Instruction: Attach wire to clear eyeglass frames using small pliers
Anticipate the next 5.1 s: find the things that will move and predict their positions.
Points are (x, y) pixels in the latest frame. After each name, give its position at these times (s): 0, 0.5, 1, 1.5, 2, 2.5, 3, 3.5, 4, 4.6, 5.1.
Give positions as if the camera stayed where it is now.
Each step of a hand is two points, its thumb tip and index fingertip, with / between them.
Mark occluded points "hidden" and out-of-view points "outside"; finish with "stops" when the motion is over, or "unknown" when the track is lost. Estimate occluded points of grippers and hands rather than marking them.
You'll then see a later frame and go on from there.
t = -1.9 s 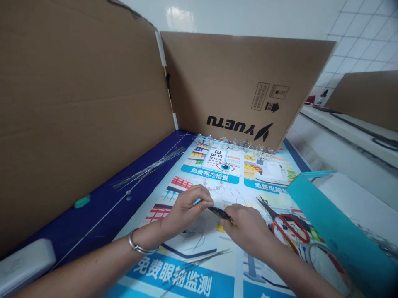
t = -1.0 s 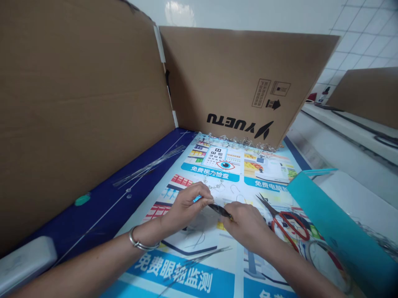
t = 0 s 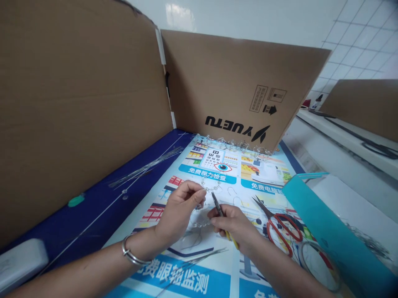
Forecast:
small yellow-handled pliers: (221, 214) (219, 215) (227, 206) (227, 204) (223, 206) (225, 205) (224, 207) (223, 207) (224, 209) (233, 197) (231, 201)
thin wire loop with clear beads: (201, 215) (199, 216) (204, 205) (203, 209) (201, 212) (200, 212) (200, 213) (202, 218) (201, 220) (202, 211) (200, 209)
left hand: (204, 192)/(201, 195) (202, 188)/(200, 192) (202, 187)/(200, 190) (204, 190)/(205, 189) (202, 193)/(204, 197) (202, 194)/(203, 197) (200, 194)/(201, 199) (206, 201)/(207, 206) (206, 201)/(207, 205) (199, 191)/(201, 196) (199, 188)/(199, 193)
right hand: (213, 222)/(210, 217) (211, 223)/(210, 219) (218, 209)/(218, 207) (219, 205)/(221, 203) (214, 208)/(216, 209) (215, 206)/(215, 205) (213, 209)/(214, 211) (212, 212)/(214, 213) (212, 213)/(214, 210) (225, 199)/(224, 193) (225, 201)/(218, 208)

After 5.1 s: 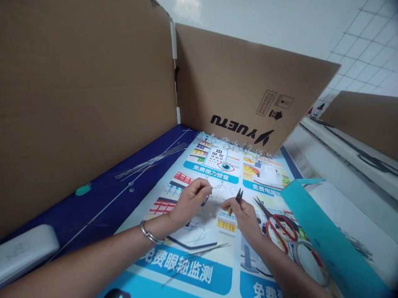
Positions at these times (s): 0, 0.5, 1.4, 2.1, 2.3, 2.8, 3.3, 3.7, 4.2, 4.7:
small yellow-handled pliers: (238, 201) (238, 201) (222, 205) stops
left hand: (210, 187)/(210, 192) (210, 186)/(209, 190) (209, 189)/(210, 191) (213, 195)/(214, 197) stops
right hand: (233, 200)/(225, 207) (233, 202)/(228, 201) (223, 210)/(221, 204) stops

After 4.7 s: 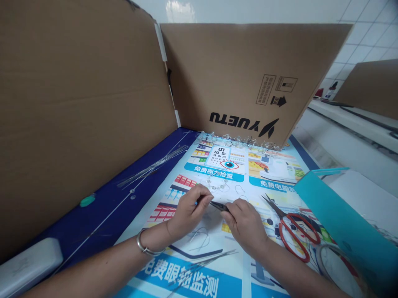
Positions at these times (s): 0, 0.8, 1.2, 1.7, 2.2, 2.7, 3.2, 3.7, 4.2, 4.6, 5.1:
small yellow-handled pliers: (224, 208) (224, 208) (224, 208) (231, 215) (258, 192) (255, 195) (249, 189) (236, 197) stops
thin wire loop with clear beads: (208, 212) (208, 212) (207, 189) (206, 188) (208, 209) (208, 210) (204, 213) (200, 221) (199, 223) (199, 224) (203, 216)
left hand: (209, 198)/(210, 200) (210, 197)/(210, 200) (202, 185)/(202, 188) (201, 181)/(201, 185) (208, 186)/(208, 191) (210, 188)/(208, 192) (211, 189)/(211, 193) (212, 192)/(211, 199) (215, 198)/(214, 206) (214, 198)/(215, 204) (212, 193)/(212, 198)
right hand: (225, 213)/(225, 209) (224, 212)/(226, 210) (225, 212)/(227, 208) (232, 217)/(242, 217) (256, 193)/(265, 194) (255, 195)/(263, 197) (248, 194)/(256, 195) (236, 201)/(244, 202) (235, 201)/(242, 207) (234, 203)/(241, 209) (233, 204)/(235, 203)

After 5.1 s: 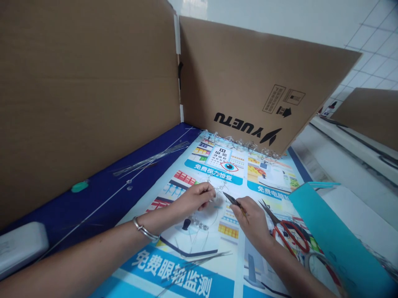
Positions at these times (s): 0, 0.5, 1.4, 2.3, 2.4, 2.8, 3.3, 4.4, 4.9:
small yellow-handled pliers: (235, 202) (232, 204) (232, 204) (233, 202) (233, 203) (233, 202) (230, 207) stops
thin wire loop with clear beads: (203, 216) (203, 218) (203, 219) (208, 217) (208, 216) (210, 208) (210, 212) (211, 218) (211, 218)
right hand: (234, 207)/(235, 206) (231, 210)/(233, 207) (230, 208)/(231, 207) (234, 206)/(234, 208) (233, 207)/(234, 209) (233, 207)/(234, 206) (229, 212)/(232, 208) stops

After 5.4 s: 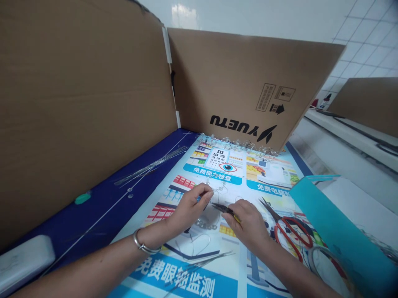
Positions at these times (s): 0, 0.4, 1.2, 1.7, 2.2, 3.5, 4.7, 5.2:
thin wire loop with clear beads: (208, 218) (207, 214) (210, 208) (210, 207) (212, 205) (215, 206) stops

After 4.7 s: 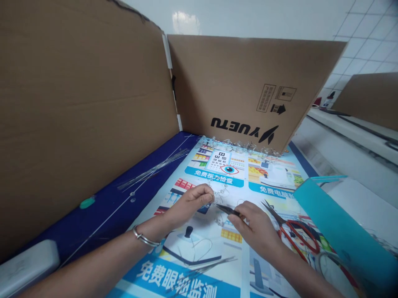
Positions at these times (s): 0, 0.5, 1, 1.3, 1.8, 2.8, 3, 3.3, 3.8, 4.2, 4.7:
thin wire loop with clear beads: (218, 210) (217, 210) (217, 209) (217, 210) (216, 212) (211, 223) stops
left hand: (213, 194)/(213, 201) (214, 198)/(214, 204) (216, 202)/(216, 208) (217, 203)/(216, 208) (215, 198)/(214, 203) (216, 200)/(217, 204) stops

